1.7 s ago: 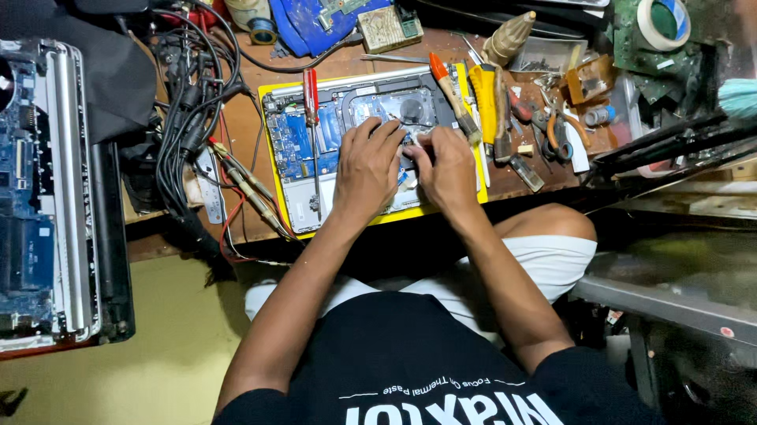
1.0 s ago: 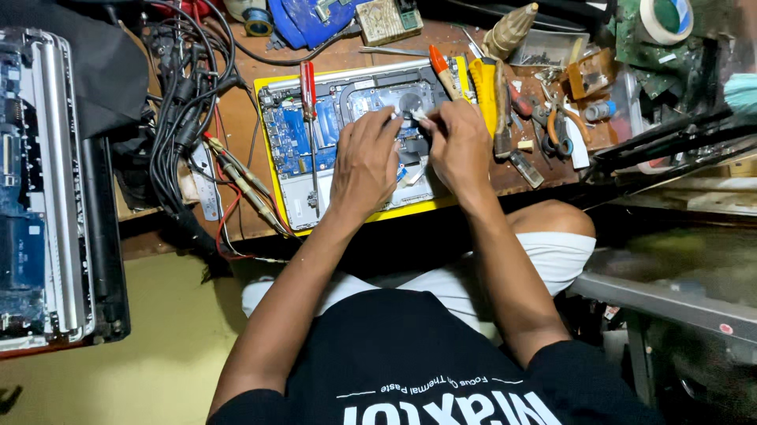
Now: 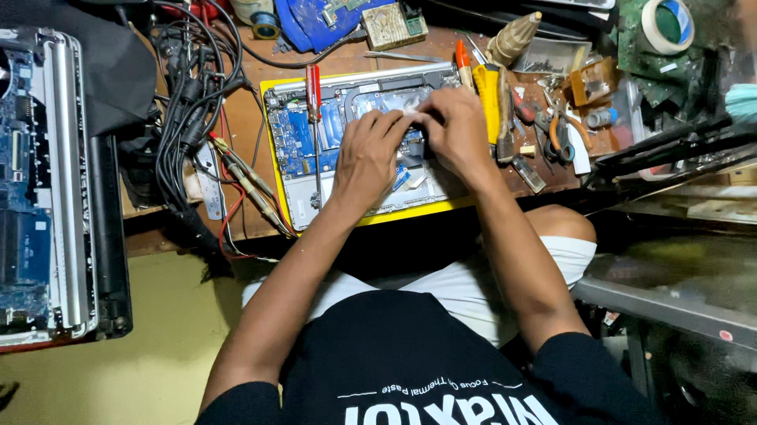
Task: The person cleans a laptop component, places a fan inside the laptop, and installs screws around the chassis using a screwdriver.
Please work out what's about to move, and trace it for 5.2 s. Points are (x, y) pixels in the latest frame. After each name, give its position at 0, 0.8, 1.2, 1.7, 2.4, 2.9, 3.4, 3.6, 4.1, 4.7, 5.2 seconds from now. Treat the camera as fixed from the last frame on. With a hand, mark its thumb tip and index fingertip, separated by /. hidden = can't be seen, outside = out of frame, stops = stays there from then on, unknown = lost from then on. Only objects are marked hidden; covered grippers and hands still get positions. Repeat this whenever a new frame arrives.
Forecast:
crumpled white tissue wad: (413, 114) (414, 131) (418, 126) (419, 130) (414, 125) (430, 110) (415, 138) (415, 138) (415, 141) stops
left hand: (391, 142)/(409, 113) (394, 98)/(400, 108) (404, 102)/(401, 106) stops
right hand: (420, 109)/(426, 116) (418, 122)/(421, 123) (418, 122)/(416, 124) (431, 129)/(421, 131) (416, 128)/(426, 134) (436, 115)/(439, 120) (419, 141)/(426, 143) (422, 142)/(429, 146) (422, 154)/(425, 139) (418, 145)/(422, 145) (418, 145)/(422, 146)

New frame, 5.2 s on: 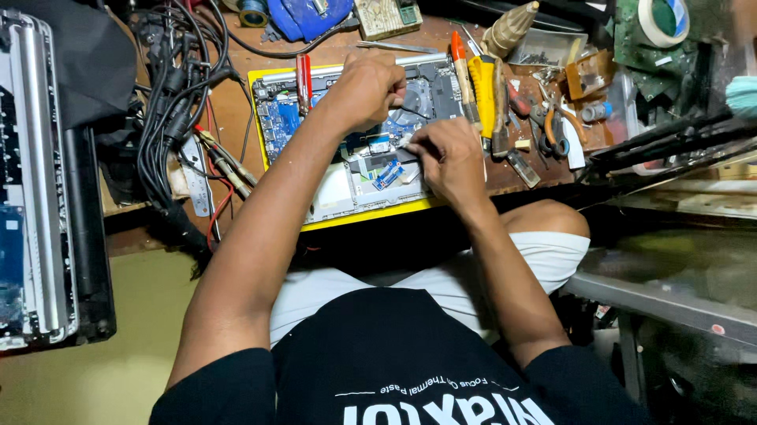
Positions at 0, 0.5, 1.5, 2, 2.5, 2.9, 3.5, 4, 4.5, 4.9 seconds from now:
crumpled white tissue wad: (406, 141) (520, 92) (545, 89) stops
black laptop cooling fan: hidden hidden outside outside (410, 75) (423, 131) (412, 96) (413, 93) (407, 95) (408, 99)
left hand: (395, 97)/(397, 100) (403, 104)/(399, 114) (406, 90)/(412, 86) (401, 89)/(408, 84) (408, 90)/(394, 66) (425, 134)/(431, 124) (389, 140)/(385, 122) (390, 140)/(384, 127) (389, 142)/(385, 126) (390, 140)/(386, 115)
right hand: (412, 140)/(416, 141) (524, 108)/(526, 104) outside outside (412, 94)/(416, 91) (426, 127)/(434, 117) (427, 97)/(435, 84) (412, 117)/(437, 81) (410, 114)/(426, 87) (445, 106)/(437, 96)

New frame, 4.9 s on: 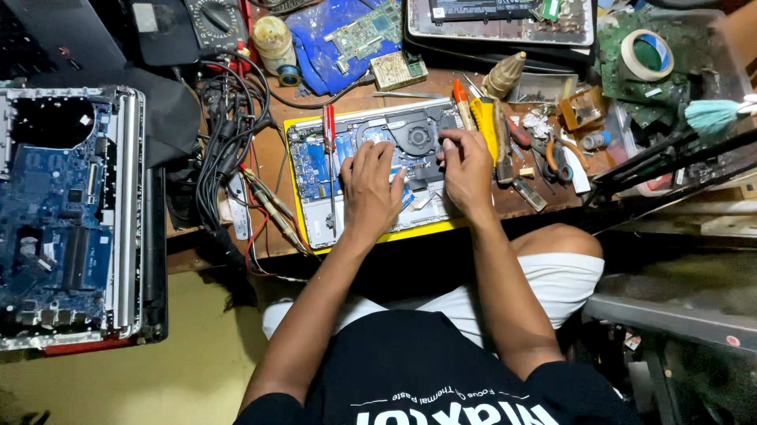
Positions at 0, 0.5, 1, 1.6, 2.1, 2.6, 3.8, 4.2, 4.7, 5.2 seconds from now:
red-handled screwdriver: (330, 155) (330, 155) (330, 155) (330, 155) (330, 155) (330, 155) (325, 149) (465, 133) (470, 140) (470, 141)
left hand: (401, 170)/(396, 150) (410, 162)/(403, 153) (389, 159)/(399, 134) (396, 160)/(408, 137) (414, 170)/(420, 137) (424, 168)/(419, 135) (337, 190)/(333, 200) (412, 176)/(408, 167) (397, 170)/(393, 155) (397, 170)/(394, 158)
right hand: (448, 140)/(441, 132) (451, 145)/(442, 137) (447, 151)/(440, 142) (440, 150)/(436, 135) (434, 148)/(433, 128) (437, 144)/(434, 123) (464, 162)/(449, 160) (429, 155)/(418, 153) (443, 143)/(434, 144) (440, 146)/(433, 146)

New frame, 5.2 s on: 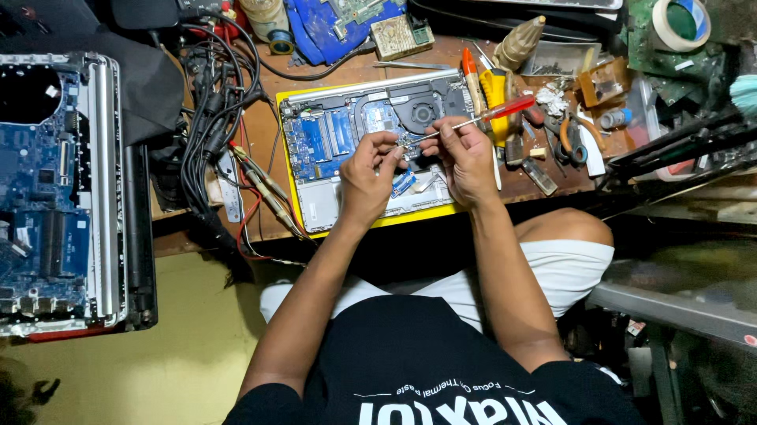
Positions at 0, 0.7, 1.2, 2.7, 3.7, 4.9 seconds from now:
red-handled screwdriver: (478, 119) (478, 119) (480, 120) (477, 119) (487, 120) (451, 92)
left hand: (398, 150)/(395, 138) (399, 155)/(394, 140) (401, 158)/(396, 142) (397, 156)/(400, 154) (366, 141)/(371, 148) (304, 148)/(290, 127)
right hand: (446, 124)/(437, 124) (445, 128)/(437, 126) (447, 129)/(438, 126) (449, 129)/(439, 127) (450, 127)/(439, 123) (397, 104)/(393, 102)

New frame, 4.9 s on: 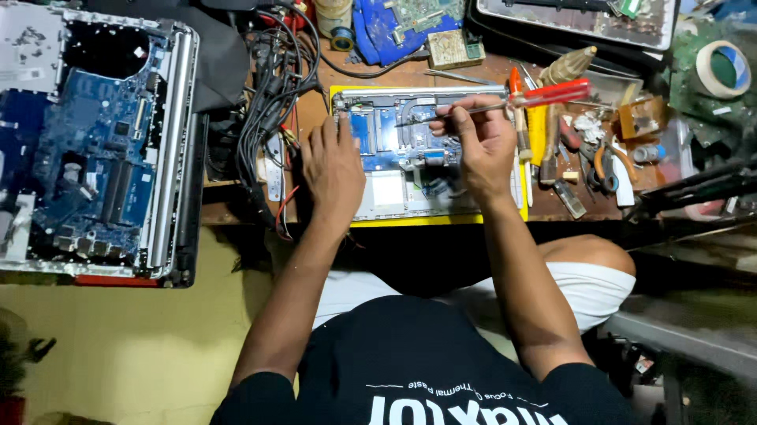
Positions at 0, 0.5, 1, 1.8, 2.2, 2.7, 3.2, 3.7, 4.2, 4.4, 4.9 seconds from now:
red-handled screwdriver: (511, 103) (385, 57) (349, 65) (340, 50) (339, 42) (323, 49) (367, 60) (490, 146) (483, 151) (485, 154) (490, 159)
left hand: (355, 140)/(346, 117) (350, 141)/(339, 121) (341, 150)/(337, 128) (346, 86)/(357, 97) (340, 83)/(348, 85) (335, 92)/(343, 100) (351, 105)/(356, 88) (398, 178)/(402, 165) (407, 177)/(403, 162) stops
right hand: (459, 107)/(455, 105) (368, 87)/(362, 86) (349, 90)/(348, 95) (310, 63)/(325, 36) (303, 39)/(342, 44) (314, 56)/(322, 36) (367, 66)/(368, 58) (438, 157)/(439, 152) (441, 154)/(442, 156) (443, 154)/(444, 157) (447, 156)/(445, 163)

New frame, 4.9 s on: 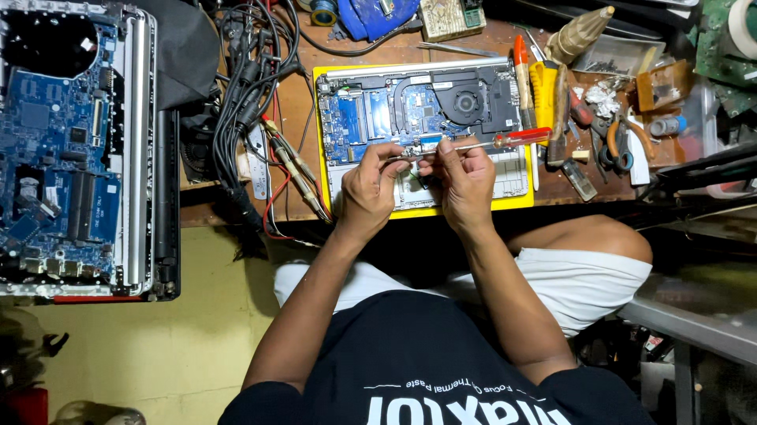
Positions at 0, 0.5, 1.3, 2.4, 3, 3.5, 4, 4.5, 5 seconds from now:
red-handled screwdriver: (491, 143) (490, 146) (492, 150) (490, 151) (491, 153) (491, 155) (491, 155) (496, 158) (502, 181)
left hand: (399, 163)/(399, 152) (399, 161)/(398, 152) (406, 162)/(396, 149) (389, 160)/(395, 152) (393, 162)/(397, 154) (397, 165)/(398, 157) (395, 164)/(403, 154) (402, 173)/(408, 168) (416, 188)/(418, 185)
right hand: (443, 142)/(442, 149) (442, 143)/(442, 152) (442, 146)/(442, 156) (442, 149)/(441, 157) (440, 152)/(439, 157) (440, 154)/(438, 155) (441, 156)/(439, 155) (443, 161)/(443, 161) (450, 181)/(450, 182)

